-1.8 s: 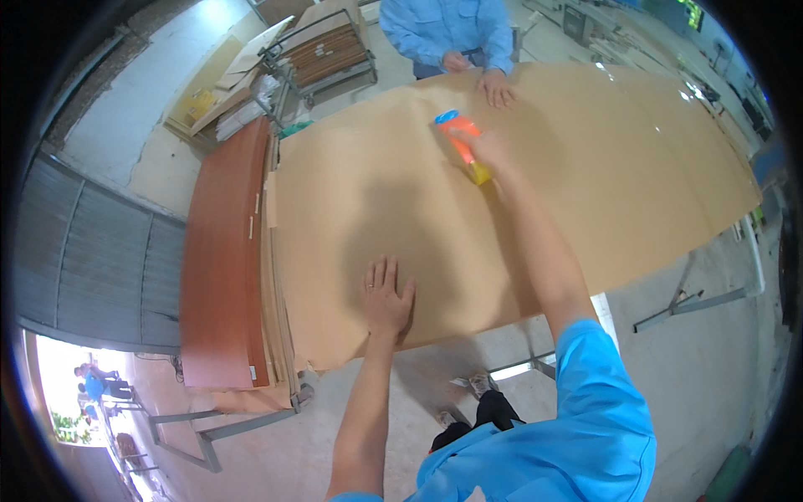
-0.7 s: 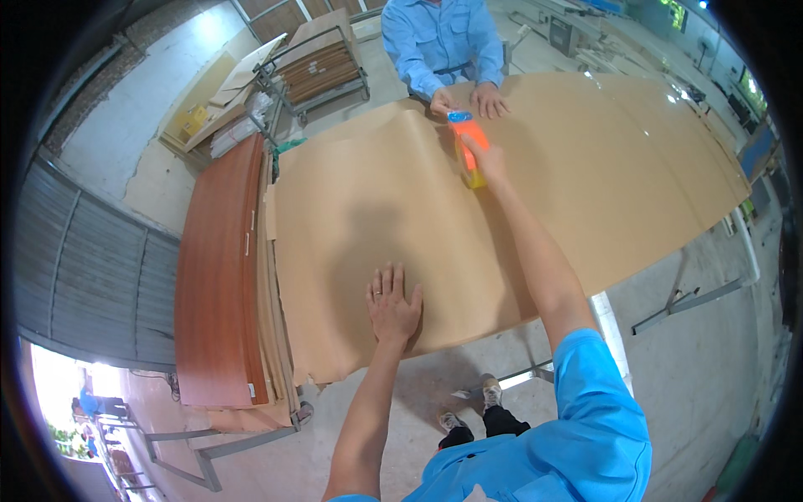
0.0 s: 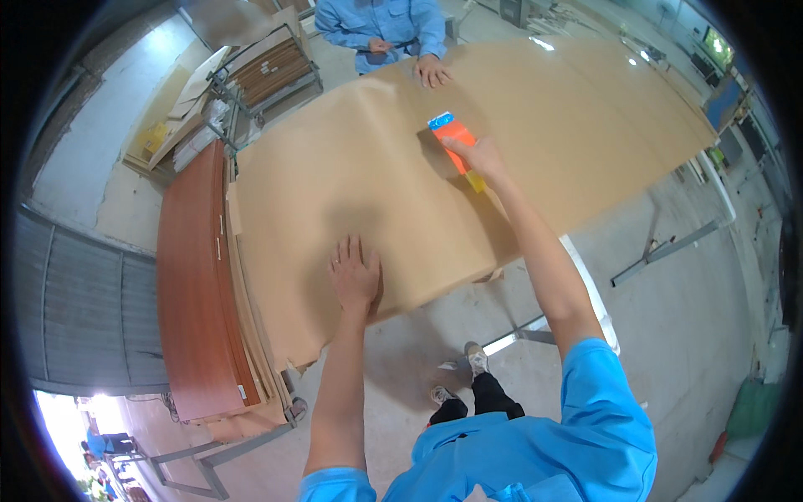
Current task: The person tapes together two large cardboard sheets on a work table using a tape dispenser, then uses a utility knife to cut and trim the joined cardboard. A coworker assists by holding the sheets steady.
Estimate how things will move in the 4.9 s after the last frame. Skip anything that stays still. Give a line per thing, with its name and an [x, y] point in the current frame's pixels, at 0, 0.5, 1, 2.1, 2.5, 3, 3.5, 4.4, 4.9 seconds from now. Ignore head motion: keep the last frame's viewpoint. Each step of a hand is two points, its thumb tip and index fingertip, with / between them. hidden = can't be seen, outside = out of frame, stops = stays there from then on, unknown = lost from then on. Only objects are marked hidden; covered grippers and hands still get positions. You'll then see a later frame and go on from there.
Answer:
orange tape dispenser with yellow tape roll: [457, 146] [524, 254] [506, 299] hidden hidden hidden hidden [408, 47] [408, 47]
left hand: [374, 252]/[354, 234] [371, 246]/[352, 230] [366, 249]/[346, 230] [461, 136]/[438, 117] [452, 136]/[434, 113] [455, 137]/[434, 116] [463, 139]/[440, 120] [402, 171]/[401, 164] [405, 180]/[401, 172]
right hand: [443, 143]/[464, 159] [531, 280]/[534, 278] [512, 311]/[510, 302] [485, 247]/[475, 244] [480, 235]/[471, 233] unknown

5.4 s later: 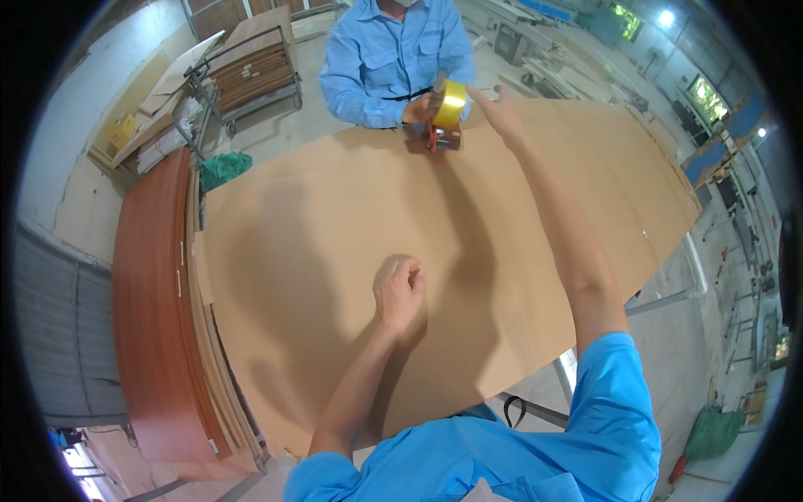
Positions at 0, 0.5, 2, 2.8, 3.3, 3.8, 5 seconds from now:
orange tape dispenser with yellow tape roll: [445, 114] [459, 198] [487, 225] stops
large brown cardboard sheet: [464, 251] [464, 251] [348, 344] [359, 326] [347, 327] [329, 342] [356, 318]
left hand: [419, 273]/[415, 264] [408, 270]/[402, 259] [341, 444]/[353, 436] [334, 426]/[334, 414] [310, 433]/[311, 420] [297, 436]/[298, 424] [332, 426]/[331, 414]
right hand: [466, 86]/[500, 90] [442, 171]/[451, 147] [341, 432]/[316, 413] [343, 423]/[320, 409] [342, 426]/[323, 410] [342, 421]/[323, 408] [339, 417]/[318, 407]

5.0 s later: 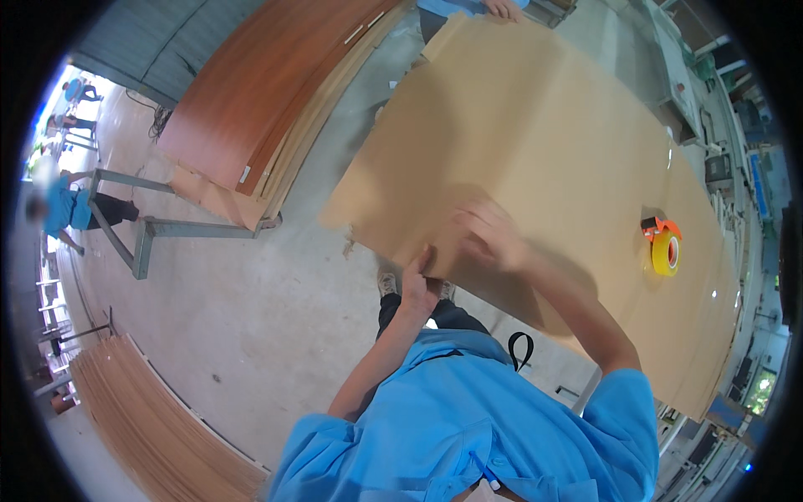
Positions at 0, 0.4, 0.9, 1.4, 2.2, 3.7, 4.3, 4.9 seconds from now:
large brown cardboard sheet: [565, 195] [565, 195] [560, 195] [587, 203] [566, 215] [581, 195] [543, 183] [600, 219]
left hand: [424, 247]/[427, 238] [422, 247]/[423, 236] [416, 247]/[417, 231] [395, 229]/[400, 214] [353, 198]/[348, 184] [422, 267]/[445, 245] [420, 258]/[438, 240] [442, 260]/[435, 241]
right hand: [465, 245]/[460, 219] [470, 249]/[464, 219] [464, 243]/[461, 219] [454, 238]/[457, 225] [454, 236]/[457, 224] [366, 212]/[356, 178] [341, 218]/[341, 184] [446, 240]/[418, 217]

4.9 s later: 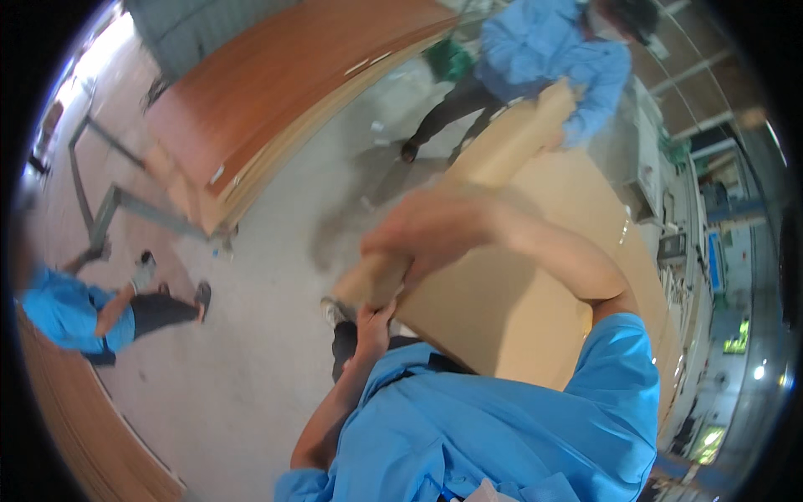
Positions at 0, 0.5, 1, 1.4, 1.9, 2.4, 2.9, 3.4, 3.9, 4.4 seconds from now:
large brown cardboard sheet: [552, 282] [582, 307] [569, 320] [565, 322] [563, 321] [567, 309] [565, 310] [571, 321] [563, 310] [565, 302]
left hand: [395, 303]/[390, 284] [400, 322]/[390, 287] [420, 345]/[436, 315] [436, 359]/[443, 335] [457, 375]/[477, 347] [466, 380]/[501, 345] [479, 355]/[502, 336] [501, 283]/[527, 272] [505, 293]/[530, 286] [531, 204]/[527, 204]
right hand: [410, 282]/[388, 256] [488, 354]/[482, 347] [483, 359]/[483, 338] [496, 373]/[509, 359] [481, 345]/[526, 339] [504, 334]/[514, 339] [509, 331]/[504, 338] [469, 370]/[476, 380] [485, 397]/[481, 387] [441, 363]/[451, 360]

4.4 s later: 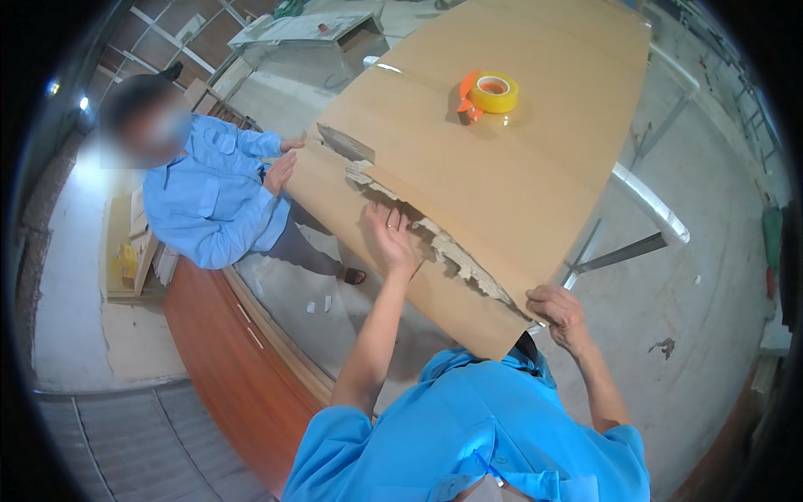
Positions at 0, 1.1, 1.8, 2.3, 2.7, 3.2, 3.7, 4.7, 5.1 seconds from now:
large brown cardboard sheet: [477, 157] [504, 115] [511, 134] [498, 148] [498, 148] [498, 148] [498, 148] [498, 148] [472, 166]
yellow utility knife: hidden hidden hidden hidden hidden hidden [625, 391] [421, 248] [417, 241]
left hand: [373, 211]/[374, 203] [404, 197]/[390, 182] [491, 265]/[467, 246] [530, 403]/[522, 397] [505, 400]/[500, 396] [501, 397]/[496, 394] [511, 420]/[502, 401] [353, 240]/[359, 232] [300, 147]/[300, 141]
right hand: [535, 314]/[533, 305] [528, 390]/[529, 398] [596, 394]/[591, 395] [619, 435]/[613, 437] [617, 433]/[611, 435] [621, 429]/[616, 432] [643, 392]/[638, 387] [417, 261]/[410, 239] [418, 252]/[418, 252]

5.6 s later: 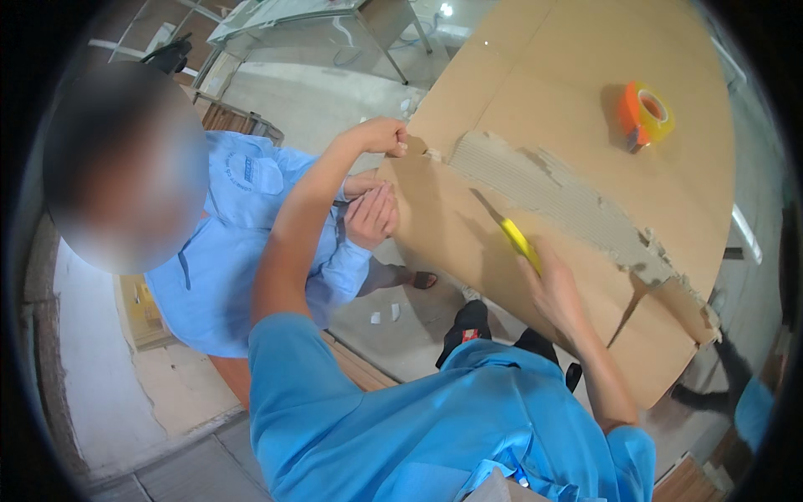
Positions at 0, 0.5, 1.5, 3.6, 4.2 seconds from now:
large brown cardboard sheet: [583, 176] [580, 175] [588, 156] [583, 166] [591, 168]
yellow utility knife: [519, 242] [417, 186] [415, 181] [548, 270] [555, 292]
left hand: [403, 154]/[401, 144] [401, 157]/[405, 151] [397, 151]/[399, 145] [531, 224]/[528, 194] [529, 234]/[504, 196]
right hand: [523, 261]/[528, 248] [439, 215]/[418, 180] [431, 209]/[410, 172] [561, 306]/[545, 264] [563, 330]/[553, 283]

